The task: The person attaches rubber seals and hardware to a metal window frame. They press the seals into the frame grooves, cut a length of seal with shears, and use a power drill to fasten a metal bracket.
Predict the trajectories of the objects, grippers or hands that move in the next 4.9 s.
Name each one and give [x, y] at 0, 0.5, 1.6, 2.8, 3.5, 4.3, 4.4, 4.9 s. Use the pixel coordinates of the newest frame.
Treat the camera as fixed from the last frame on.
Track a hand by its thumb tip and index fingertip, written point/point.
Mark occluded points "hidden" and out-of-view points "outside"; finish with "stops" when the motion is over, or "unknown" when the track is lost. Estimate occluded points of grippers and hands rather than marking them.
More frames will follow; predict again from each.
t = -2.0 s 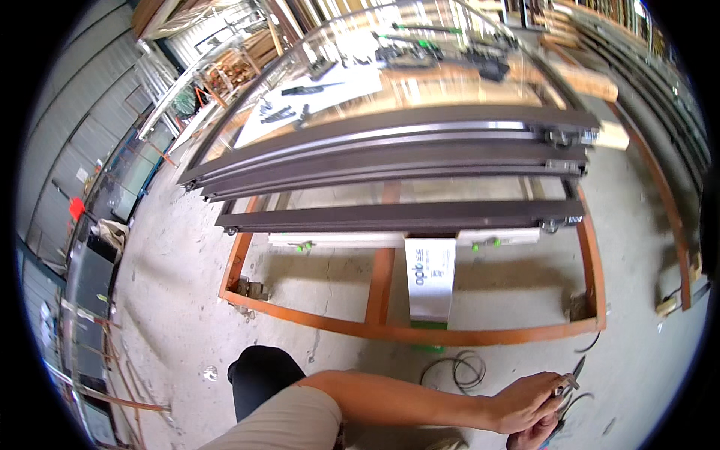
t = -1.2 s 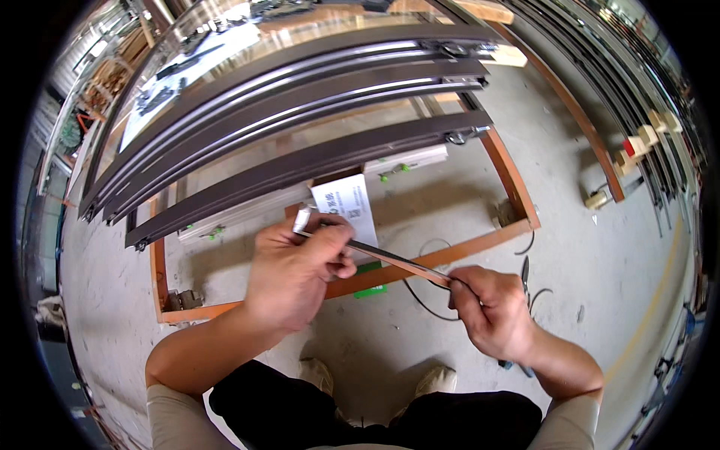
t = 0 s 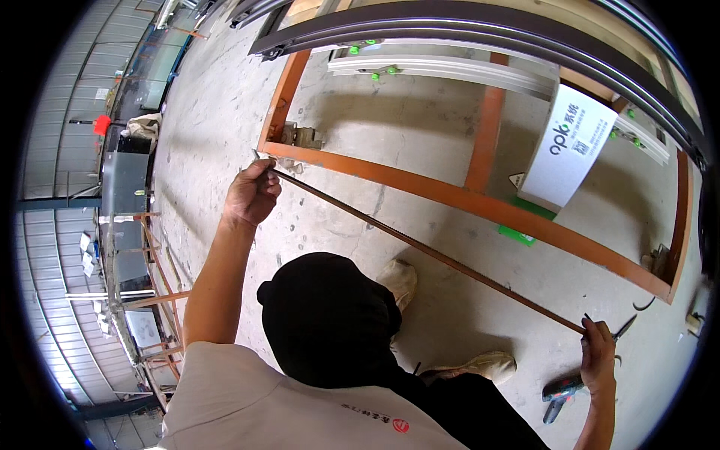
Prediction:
long dark rubber strip: [419, 245] [415, 250] [443, 248] [458, 251] [460, 257] [442, 233] [432, 235] [447, 243]
left hand: [264, 160]/[268, 163] [270, 169]/[275, 172] [319, 180]/[321, 180] [329, 177]/[328, 177] [330, 177]/[327, 177] outside outside unknown
right hand: [589, 339]/[586, 327] [578, 341]/[576, 323] [579, 327]/[582, 322] [577, 329]/[583, 324] [574, 329]/[581, 325] [548, 299]/[552, 293] [542, 303]/[547, 296] [535, 318]/[538, 312]

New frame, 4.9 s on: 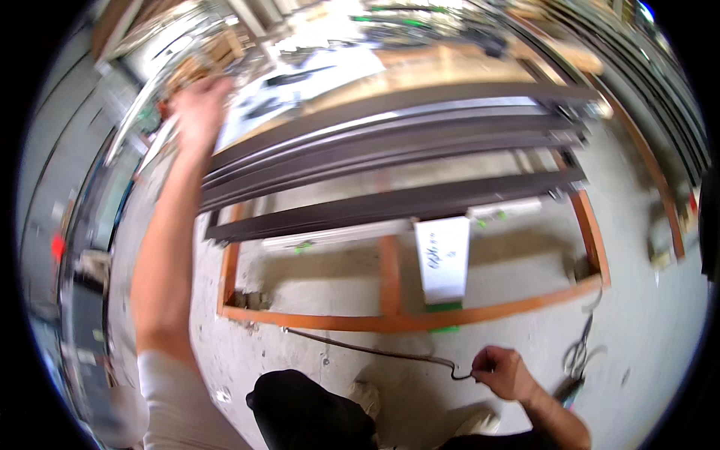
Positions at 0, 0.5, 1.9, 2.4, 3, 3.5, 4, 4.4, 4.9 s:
long dark rubber strip: [382, 353] [445, 356] [455, 360] [466, 358] [464, 361] [454, 361] stops
small silver metal bracket: hidden [517, 354] [529, 373] [522, 373] stops
left hand: [229, 91]/[223, 87] [518, 358]/[519, 354] [519, 372]/[523, 367] [519, 369]/[525, 364] [519, 373]/[521, 368] stops
right hand: [475, 373]/[477, 368] [514, 367]/[517, 362] [538, 377]/[537, 370] [526, 372]/[521, 376] [530, 369]/[524, 373] stops

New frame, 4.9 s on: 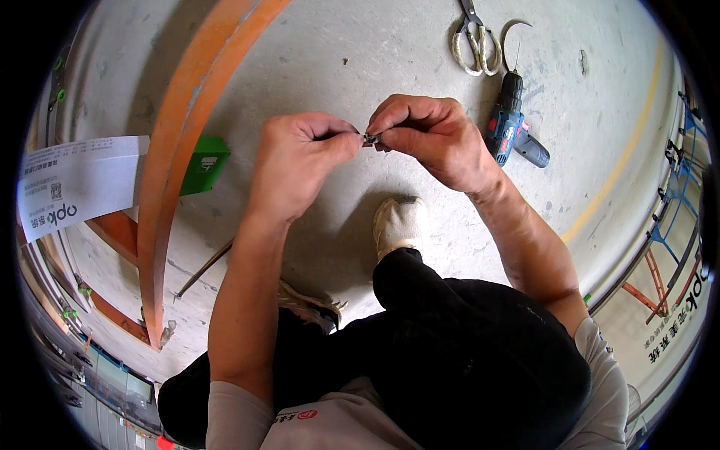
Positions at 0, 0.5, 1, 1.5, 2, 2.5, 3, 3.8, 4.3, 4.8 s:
long dark rubber strip: [226, 249] [316, 220] [323, 218] [320, 214] [316, 222] [313, 225] [323, 211] [306, 232] [299, 224] [303, 220]
small silver metal bracket: [370, 139] [368, 138] [367, 138] [368, 138] [366, 143] [365, 144] [368, 138] [363, 134] [340, 120] [324, 113]
tiny dark screw: [344, 61] [344, 61] [344, 61] [344, 61] [344, 61] [344, 61] [344, 61] [344, 61] [350, 60] [436, 51]
left hand: [357, 138]/[356, 137] [352, 136]/[354, 147] [351, 133]/[352, 146] [357, 140]/[356, 149] [353, 145]/[351, 155] [355, 146]/[353, 153] [359, 143]/[359, 144] [359, 144]/[371, 136] [331, 136]/[341, 139] [314, 127]/[325, 130]
right hand: [386, 136]/[374, 133] [381, 134]/[370, 129] [381, 135]/[371, 130] [381, 135]/[371, 130] [380, 138]/[369, 135] [379, 140]/[368, 138] [381, 135]/[371, 133] [371, 128]/[366, 126] [362, 60]/[353, 51] [507, 37]/[501, 33]

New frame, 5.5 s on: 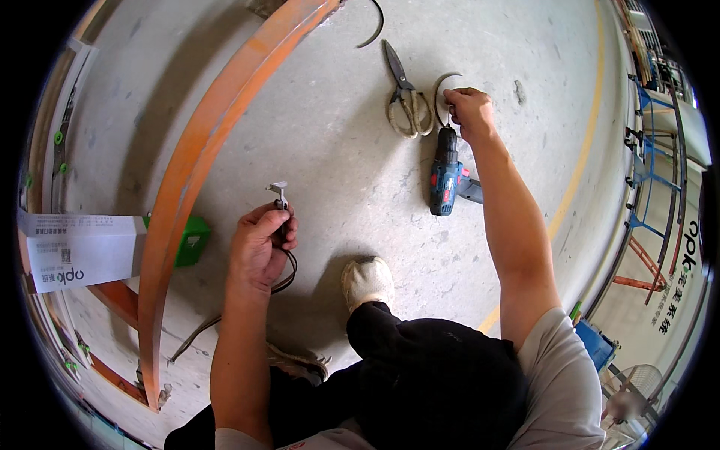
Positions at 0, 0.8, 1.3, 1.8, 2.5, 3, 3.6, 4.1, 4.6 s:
long dark rubber strip: [283, 283] [284, 276] [226, 302] [213, 316] [209, 320] stops
small silver metal bracket: [278, 191] [269, 185] [274, 184] [247, 182] [248, 176] [249, 178] [255, 181] [253, 188] [256, 194]
blue cordless drill: [447, 175] [447, 175] [446, 174] [390, 228] [325, 299] [333, 289] stops
left hand: [283, 213]/[287, 213] [263, 193]/[275, 202] [254, 188]/[267, 193] [238, 183]/[254, 189] [235, 175]/[249, 186] [238, 178]/[253, 186] [244, 184]/[259, 192] [245, 183]/[267, 193] [249, 181]/[271, 194]
right hand: [445, 92]/[446, 96] [447, 96]/[450, 105] [464, 190]/[464, 152] [427, 236]/[420, 193] [356, 302]/[340, 252] [358, 301]/[346, 243] [356, 298]/[344, 237] [354, 298]/[339, 239] [355, 300]/[341, 242]

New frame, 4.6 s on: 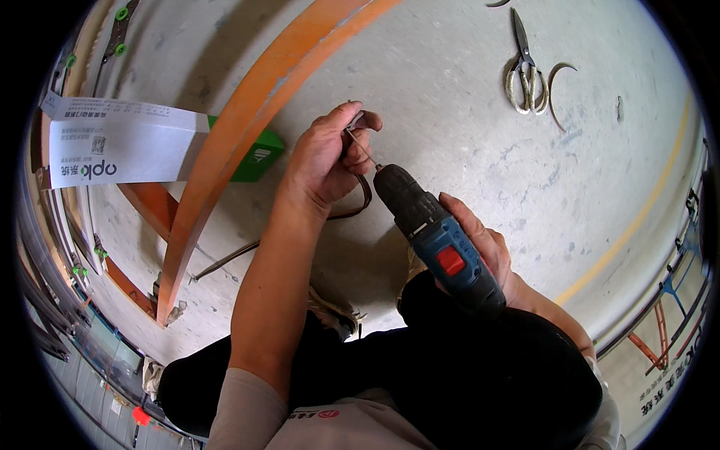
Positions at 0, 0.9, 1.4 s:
long dark rubber strip: [254, 245] [338, 214] [339, 216]

